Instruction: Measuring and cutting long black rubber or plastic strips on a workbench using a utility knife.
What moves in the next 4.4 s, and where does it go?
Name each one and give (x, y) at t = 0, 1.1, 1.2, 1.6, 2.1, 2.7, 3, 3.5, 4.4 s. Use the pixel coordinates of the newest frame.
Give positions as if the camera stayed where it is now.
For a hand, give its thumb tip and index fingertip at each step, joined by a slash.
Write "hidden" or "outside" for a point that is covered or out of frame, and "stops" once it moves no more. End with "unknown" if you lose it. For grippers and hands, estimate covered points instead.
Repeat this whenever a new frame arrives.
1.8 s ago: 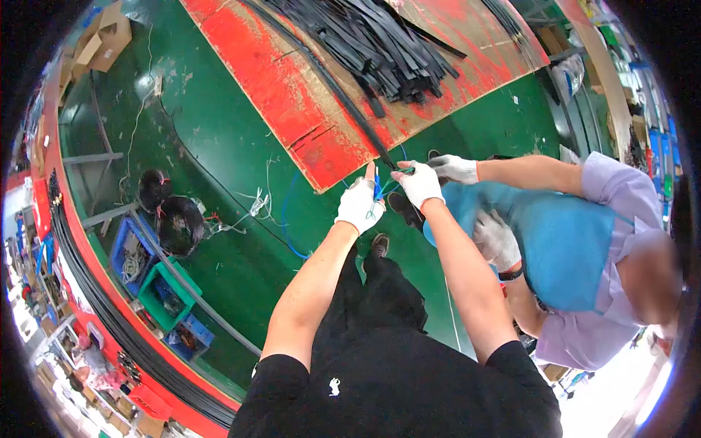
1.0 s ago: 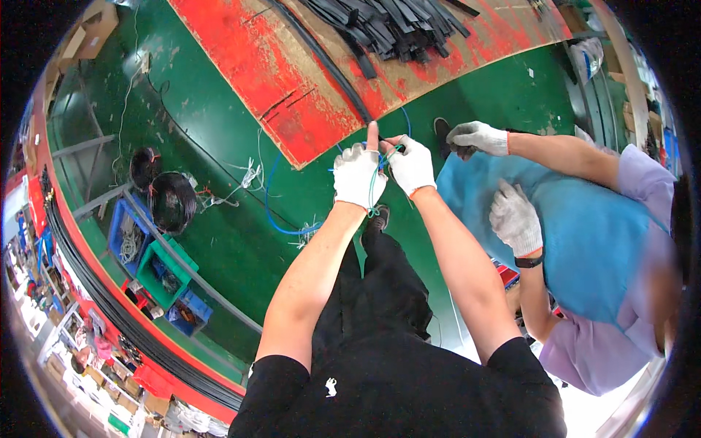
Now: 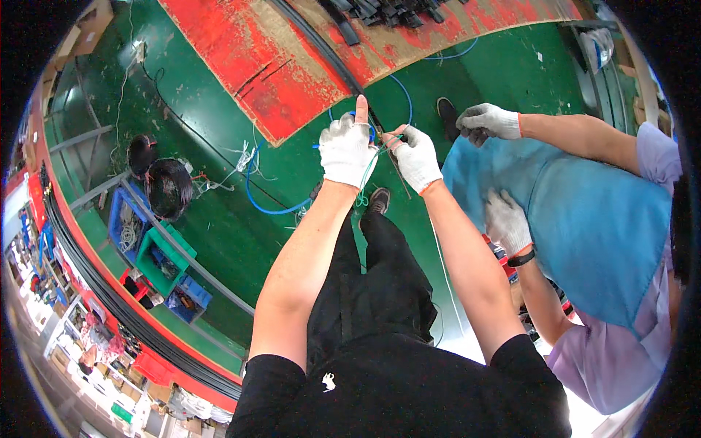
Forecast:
blue hand tool with metal tip: (370, 132) (370, 133) (369, 135) (370, 142) (367, 149) (363, 151) (362, 151) (356, 158) (300, 179)
black sleeved hose with brass end: (323, 49) (325, 47) (322, 47) (319, 48) (310, 47) (305, 43) (303, 42) (296, 37) (297, 33)
thin pull wire with green loop: (434, 232) (432, 218) (432, 221) (387, 158) (384, 159) (424, 221) (424, 219) (376, 161) (414, 217)
left hand: (366, 138)/(357, 97) (363, 142)/(357, 97) (364, 144)/(355, 100) (368, 148)/(360, 106) (364, 156)/(357, 117) (360, 157)/(352, 117) (359, 158)/(352, 119) (354, 164)/(345, 121) (306, 185)/(287, 157)
right hand: (386, 138)/(387, 141) (390, 145)/(388, 146) (385, 144)/(383, 145) (378, 146)/(379, 145) (373, 149)/(374, 149) (376, 149)/(374, 155) (375, 146)/(377, 149) (367, 151)/(370, 150) (370, 156)/(365, 147)

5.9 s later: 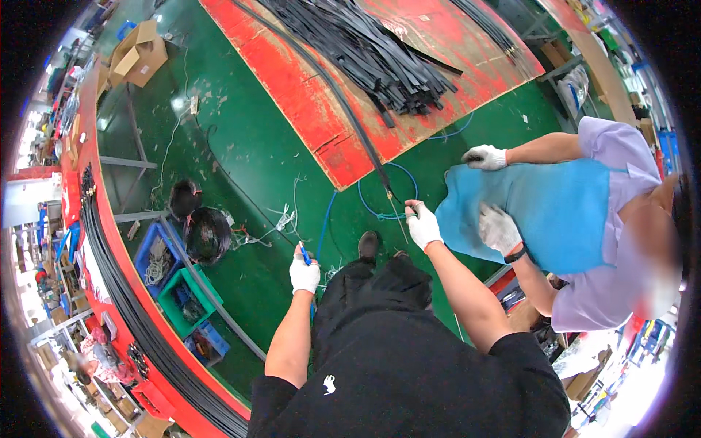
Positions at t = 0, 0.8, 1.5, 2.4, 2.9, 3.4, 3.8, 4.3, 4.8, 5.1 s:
blue hand tool with metal tip: (306, 256) (409, 271) (393, 271) (403, 267) (406, 265) (437, 244) (436, 231) (454, 203) (454, 179) (454, 173)
black sleeved hose with brass end: (324, 76) (315, 60) (315, 60) (325, 67) (277, 27) (240, 3) outside outside outside outside
thin pull wire with green loop: (456, 318) (425, 294) (406, 288) (409, 194) stops
left hand: (311, 260)/(300, 242) (410, 278)/(412, 266) (396, 278)/(398, 270) (403, 275)/(409, 261) (405, 271)/(415, 256) (436, 249)/(440, 246) (438, 239)/(442, 229) (455, 209)/(458, 200) (456, 182)/(458, 174) (458, 176)/(459, 170)
right hand: (407, 210)/(408, 203) (354, 223)/(353, 226) (364, 240)/(358, 223) (410, 194)/(408, 189) (395, 165)/(392, 173) (418, 127)/(417, 142) (453, 41)/(445, 57) (519, 2)/(515, 11) (496, 58)/(492, 65) (503, 47)/(500, 54)

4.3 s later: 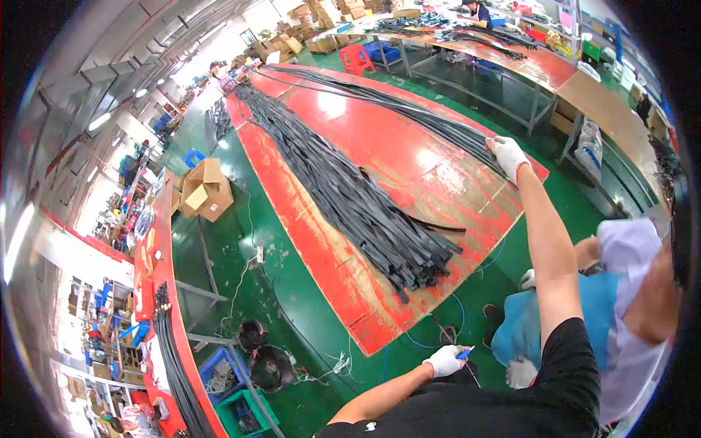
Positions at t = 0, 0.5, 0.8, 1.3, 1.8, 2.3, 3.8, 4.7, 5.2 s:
blue hand tool with metal tip: (463, 355) (465, 333) (465, 327) (468, 319) (460, 325) (458, 323) (394, 367) (361, 347) (368, 313)
black sleeved hose with brass end: (389, 106) (415, 129) (417, 124) (434, 115) (438, 129) (442, 133) hidden hidden hidden
thin pull wire with green loop: (447, 337) (447, 337) (447, 337) (447, 337) (447, 337) (447, 337) (440, 316) (452, 271) (452, 286)
left hand: (463, 360)/(468, 351) (465, 336)/(470, 326) (467, 331)/(471, 322) (469, 321)/(474, 313) (461, 327)/(464, 320) (460, 326)/(464, 317) (402, 369)/(400, 356) (368, 350)/(361, 342) (372, 317)/(368, 321)
right hand: (487, 138)/(487, 150) (499, 187)/(499, 194) (501, 173)/(501, 181) (511, 164)/(509, 171) (502, 180)/(504, 181) (516, 199)/(516, 197) (437, 335)/(437, 338) (445, 265)/(446, 266) (436, 287)/(445, 286)

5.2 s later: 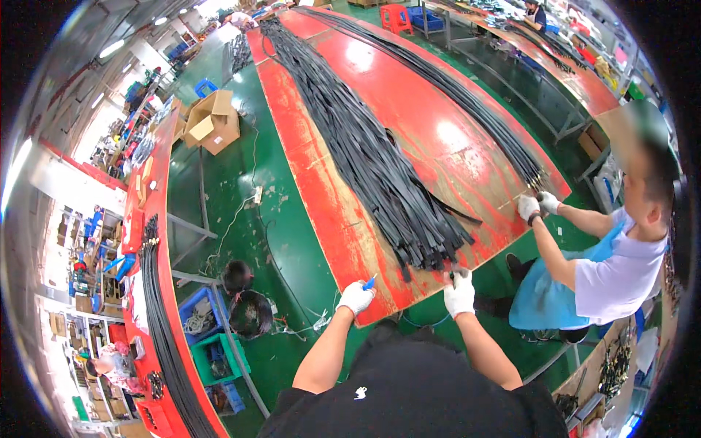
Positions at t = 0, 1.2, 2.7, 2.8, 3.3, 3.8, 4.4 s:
blue hand tool with metal tip: (369, 284) (360, 266) (377, 297) (371, 297) (381, 287) (383, 283) (386, 282)
thin pull wire with green loop: (453, 274) hidden (447, 288) (430, 326) (425, 317) stops
left hand: (373, 289)/(368, 291) (367, 269)/(364, 274) (384, 302)/(378, 277) (380, 303)/(371, 279) (386, 296)/(378, 270) (386, 290)/(379, 266) (387, 289)/(382, 265)
right hand: (446, 275)/(453, 276) (434, 236)/(443, 235) (391, 265)/(388, 262) stops

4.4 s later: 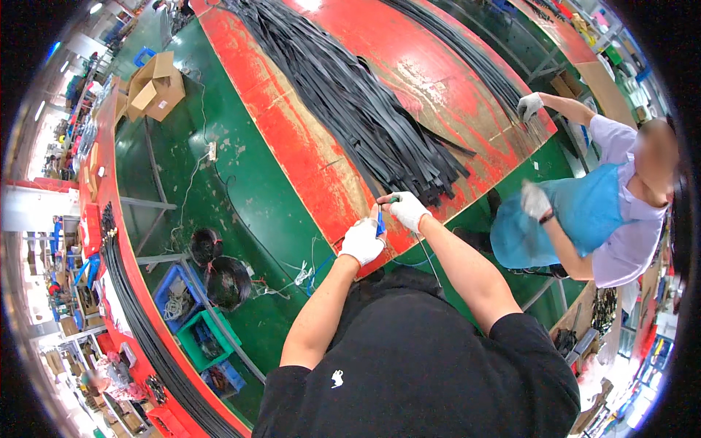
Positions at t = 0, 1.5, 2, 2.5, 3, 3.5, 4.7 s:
thin pull wire with green loop: (427, 256) (425, 257) (425, 259) (397, 221) (392, 216) hidden hidden
right hand: (383, 207)/(377, 202) (384, 211)/(379, 204) (383, 207)/(381, 202) (390, 222)/(386, 214) (387, 214)/(386, 207) (378, 205)/(375, 200) (379, 202)/(375, 198)

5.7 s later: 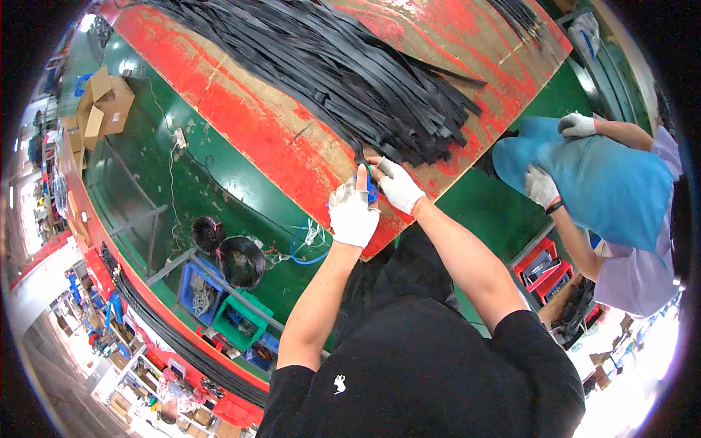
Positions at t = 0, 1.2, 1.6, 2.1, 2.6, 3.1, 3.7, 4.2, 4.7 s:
blue hand tool with metal tip: (371, 191) (356, 193) (368, 190) (384, 174) (364, 172) (364, 183) (364, 197) (327, 275) (322, 274)
thin pull wire with green loop: hidden (380, 166) (450, 249) (404, 189) (461, 256) (407, 198) (425, 230) stops
long flat black strip: (320, 113) (326, 124) (326, 124) (326, 124) (325, 123) (310, 118) (312, 137) (307, 153) (307, 153)
left hand: (371, 199)/(360, 165) (366, 203)/(352, 176) (373, 191)/(355, 173) (390, 175)/(380, 173) (354, 165)/(364, 157) (357, 183)/(362, 177) (374, 201)/(354, 179) (334, 277)/(324, 264) (330, 279)/(321, 269)
right hand: (369, 170)/(364, 162) (366, 167)/(366, 159) (397, 170)/(396, 168) (401, 193)/(396, 191) (405, 204)/(405, 197) (408, 207)/(411, 198) (412, 290)/(413, 279) (440, 305)/(441, 301) (425, 317)/(424, 315)

